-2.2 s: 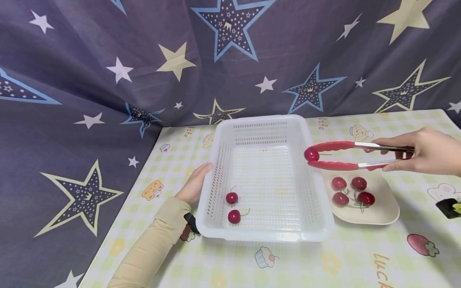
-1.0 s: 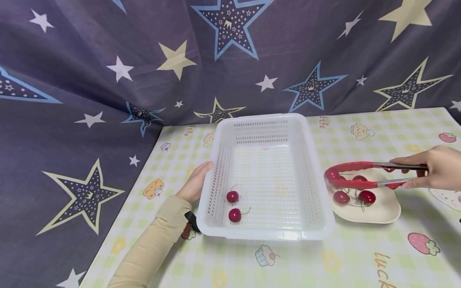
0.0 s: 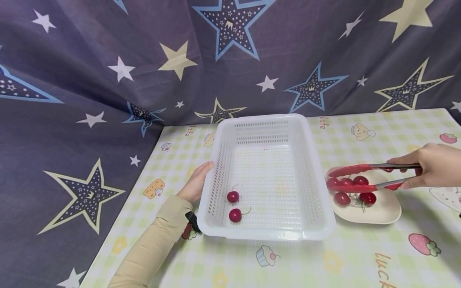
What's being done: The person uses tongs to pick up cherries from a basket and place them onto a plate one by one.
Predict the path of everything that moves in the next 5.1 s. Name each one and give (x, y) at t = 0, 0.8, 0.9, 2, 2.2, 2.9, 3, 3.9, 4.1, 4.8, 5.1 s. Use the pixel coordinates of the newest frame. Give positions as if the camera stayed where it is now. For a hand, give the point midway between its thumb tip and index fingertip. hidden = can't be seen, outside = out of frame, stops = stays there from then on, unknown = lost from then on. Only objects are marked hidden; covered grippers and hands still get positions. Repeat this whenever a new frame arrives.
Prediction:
red-tipped metal tongs: (375, 176) (379, 169) (380, 168) (387, 163) (384, 159) (344, 157) (336, 156) (290, 158) (280, 159) (264, 167) (263, 170)
right hand: (384, 176) (389, 170) (390, 170) (394, 163) (390, 160) (352, 157) (344, 157) (293, 157) (282, 157) (263, 167) (260, 170)

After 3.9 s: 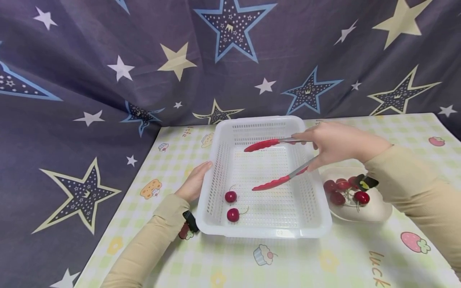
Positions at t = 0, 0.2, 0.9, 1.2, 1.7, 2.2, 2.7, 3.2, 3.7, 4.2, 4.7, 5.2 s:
red-tipped metal tongs: (288, 158) (278, 159) (262, 167) (261, 170) (260, 173) (260, 173) (264, 168) (273, 164) (281, 165) (290, 165) (303, 160) (321, 154)
dark red cherry: (230, 197) (230, 197) (230, 197) (230, 197) (231, 190) (231, 191) (232, 187) (236, 176) (241, 176) (249, 169) (260, 162) (276, 152)
right hand: (291, 157) (281, 157) (261, 167) (258, 170) (260, 174) (261, 175) (265, 169) (277, 161) (286, 164) (296, 165) (311, 162) (330, 157)

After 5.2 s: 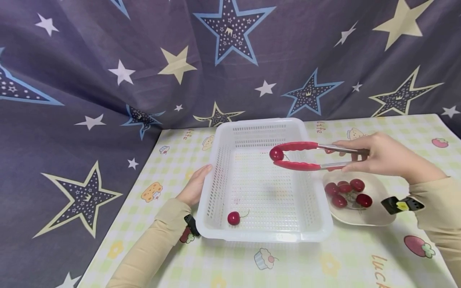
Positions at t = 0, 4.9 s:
red-tipped metal tongs: (321, 156) (401, 164)
dark red cherry: (277, 154) (353, 201)
right hand: (331, 160) (407, 164)

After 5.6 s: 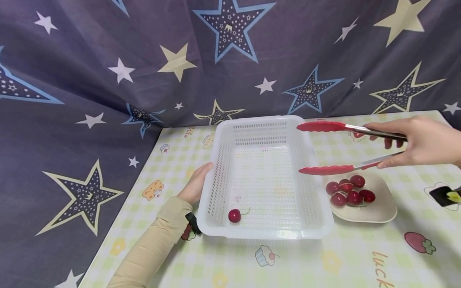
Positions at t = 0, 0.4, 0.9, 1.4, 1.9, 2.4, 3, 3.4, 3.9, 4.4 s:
red-tipped metal tongs: (353, 146) (317, 154) (288, 167) (272, 176) (266, 182) (263, 183) (260, 186) (262, 190) (260, 193) (261, 190)
right hand: (365, 148) (322, 156) (289, 166) (273, 175) (265, 180) (261, 182) (260, 185) (263, 191) stops

